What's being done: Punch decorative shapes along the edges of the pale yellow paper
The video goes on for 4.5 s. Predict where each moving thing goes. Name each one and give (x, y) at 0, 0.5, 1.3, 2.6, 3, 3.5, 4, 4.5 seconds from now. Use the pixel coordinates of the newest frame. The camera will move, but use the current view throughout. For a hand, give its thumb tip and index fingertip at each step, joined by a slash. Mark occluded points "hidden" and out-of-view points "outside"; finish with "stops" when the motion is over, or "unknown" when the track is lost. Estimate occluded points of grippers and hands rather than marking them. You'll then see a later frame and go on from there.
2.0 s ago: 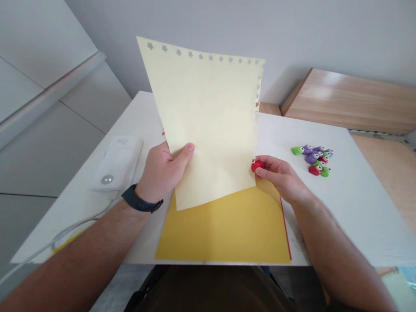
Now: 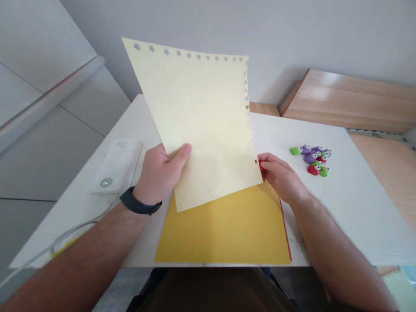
small red craft punch: (262, 166) (265, 169) (269, 171) (274, 167) (274, 166) (276, 166) (275, 166) (272, 168)
right hand: (260, 164)/(255, 163) (262, 162)/(260, 164) (264, 162)/(265, 168) (267, 167)/(267, 167) (266, 168)/(267, 166) (266, 167)/(267, 166) stops

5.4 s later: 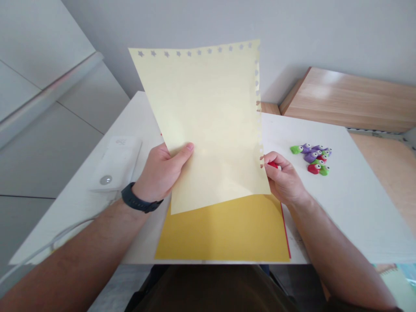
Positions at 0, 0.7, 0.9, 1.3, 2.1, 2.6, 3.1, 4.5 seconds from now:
pale yellow paper sheet: (209, 126) (209, 125) (209, 125) (208, 122) (204, 119) (203, 121) (201, 123) (164, 100)
small red craft punch: (274, 166) (274, 164) (274, 163) (275, 162) (277, 162) (276, 162) (277, 161) (249, 144)
left hand: (199, 143)/(198, 142) (197, 146)/(198, 142) (197, 146)/(197, 142) (194, 144)/(196, 141) (193, 139)/(195, 139) (194, 139)/(194, 139) (192, 142)/(193, 140) (167, 130)/(164, 124)
right hand: (262, 166)/(264, 165) (261, 165)/(264, 164) (262, 165)/(264, 163) (263, 162)/(264, 162) (264, 159)/(265, 160) (263, 158)/(264, 159) (264, 157)/(264, 158) (244, 142)/(242, 145)

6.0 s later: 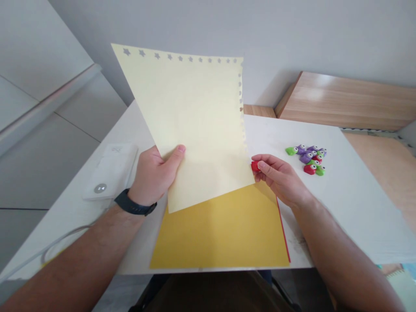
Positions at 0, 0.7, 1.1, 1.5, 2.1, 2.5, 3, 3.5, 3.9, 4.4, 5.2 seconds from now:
pale yellow paper sheet: (195, 127) (193, 124) (194, 121) (195, 123) (194, 127) (197, 125) (195, 118) stops
right hand: (260, 163)/(254, 160) (257, 166)/(252, 162) (255, 167)/(252, 163) (254, 168)/(251, 163) (254, 168)/(251, 163) (250, 175)/(250, 164) (250, 176)/(249, 167) (250, 177)/(249, 169) (248, 177)/(248, 170) (248, 175)/(248, 171) (246, 174)/(249, 172)

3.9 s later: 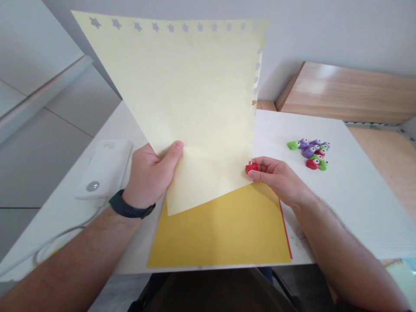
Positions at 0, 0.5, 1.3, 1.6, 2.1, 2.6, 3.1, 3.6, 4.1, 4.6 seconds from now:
pale yellow paper sheet: (190, 109) (191, 110) (192, 111) (192, 111) (195, 113) (196, 111) (197, 112) (196, 116) (194, 119) (194, 123)
right hand: (248, 173)/(248, 166) (248, 171)/(248, 167) (246, 170)/(249, 168) (245, 170)/(248, 167) (245, 170)/(247, 166) (245, 171)/(247, 166) (245, 169)/(247, 165) (245, 168)/(248, 162) (252, 167)/(251, 160) (257, 162)/(254, 159)

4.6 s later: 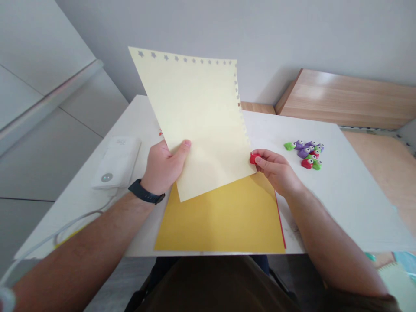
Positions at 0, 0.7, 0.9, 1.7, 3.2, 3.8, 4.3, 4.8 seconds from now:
small red craft punch: (255, 159) (254, 160) (254, 158) (255, 159) (256, 159) (258, 157) (263, 162) (263, 167)
right hand: (255, 158)/(252, 156) (255, 157)/(252, 157) (255, 156)/(253, 156) (256, 156)/(253, 155) (258, 155)/(255, 154) (262, 153)/(258, 153) (263, 156)/(259, 157) (258, 157)/(256, 156)

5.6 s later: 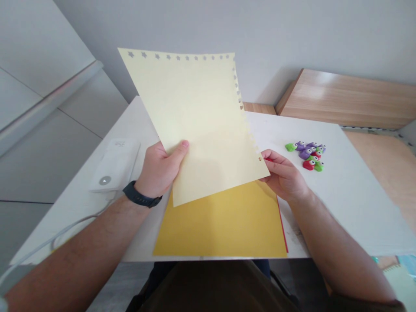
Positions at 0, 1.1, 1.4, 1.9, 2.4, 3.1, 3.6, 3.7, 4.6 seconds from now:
small red craft punch: (270, 172) (269, 170) (272, 169) (268, 169) (270, 161) stops

